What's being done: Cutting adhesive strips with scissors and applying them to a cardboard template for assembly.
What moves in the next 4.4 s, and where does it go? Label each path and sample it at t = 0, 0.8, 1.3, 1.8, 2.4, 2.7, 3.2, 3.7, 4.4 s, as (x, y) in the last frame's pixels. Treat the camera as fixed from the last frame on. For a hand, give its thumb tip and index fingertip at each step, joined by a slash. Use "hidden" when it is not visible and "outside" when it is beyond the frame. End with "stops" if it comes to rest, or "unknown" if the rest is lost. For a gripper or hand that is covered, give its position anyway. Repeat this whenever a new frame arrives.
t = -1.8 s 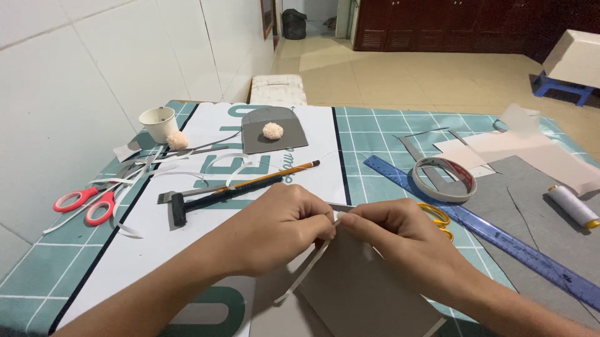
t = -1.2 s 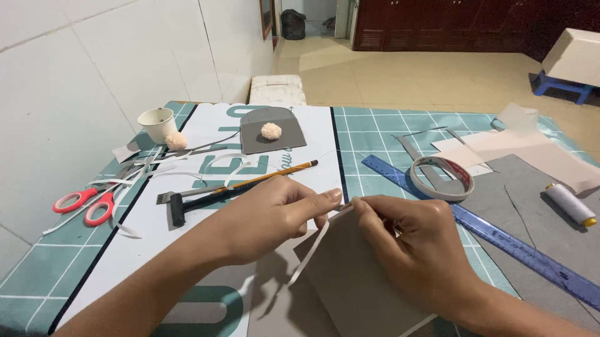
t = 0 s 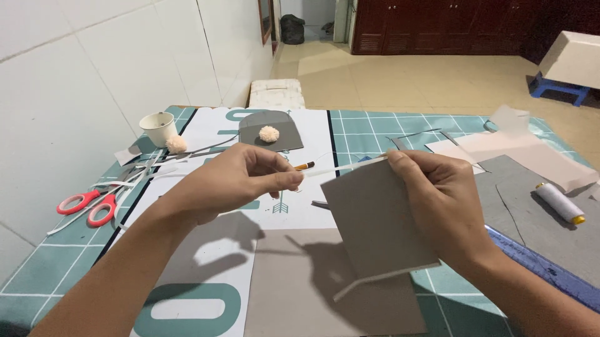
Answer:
small gray rectangular cardboard template: (381, 220) (373, 215) (373, 217) (373, 227) (363, 236) (361, 252) (354, 265) (347, 264) (354, 257)
white adhesive strip: (337, 168) (344, 168) (344, 170) (344, 177) (326, 191) (307, 217) (306, 220) (296, 225) (310, 214)
left hand: (302, 178)/(298, 193) (311, 178)/(301, 194) (310, 179)/(303, 195) (312, 188)/(309, 198) (302, 155)/(317, 140) (343, 199)/(344, 197) (342, 208)/(339, 207) (337, 209)/(336, 208) (305, 230)/(324, 210)
right hand: (393, 152)/(382, 183) (401, 149)/(377, 167) (401, 150)/(375, 168) (400, 156)/(373, 175) (378, 167)/(360, 175) (359, 181)/(350, 205) (357, 193)/(334, 215) (338, 195)/(336, 216) (348, 186)/(349, 207)

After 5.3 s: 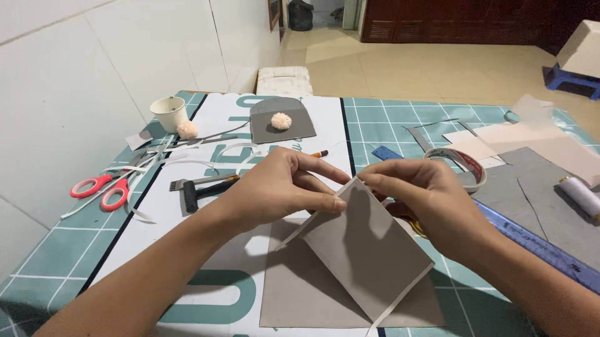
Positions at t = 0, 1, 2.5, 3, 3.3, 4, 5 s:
small gray rectangular cardboard template: (367, 251) (364, 240) (337, 140) (348, 214) (349, 231) (326, 219) (332, 199)
yellow-handled scissors: (405, 217) (405, 217) (405, 217) (405, 217) (405, 217) (403, 207) (372, 184)
left hand: (344, 206)/(352, 188) (342, 200)/(350, 175) (308, 155)/(311, 146) (305, 138)/(325, 106) (350, 195)/(342, 190) (322, 168)/(324, 170) (313, 145)/(319, 143)
right hand: (367, 179)/(355, 185) (365, 189)/(359, 160) (425, 120)/(391, 155) (368, 181)/(365, 176) (402, 169)/(399, 152) (430, 226)/(424, 222) (384, 217)/(349, 181)

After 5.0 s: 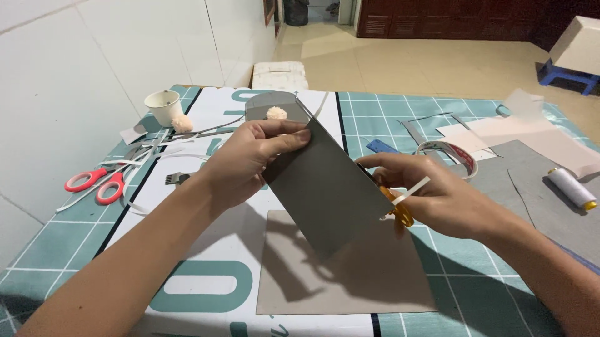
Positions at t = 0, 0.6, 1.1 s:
right hand: (377, 207)/(344, 172) (389, 199)/(350, 170) (390, 202)/(352, 169)

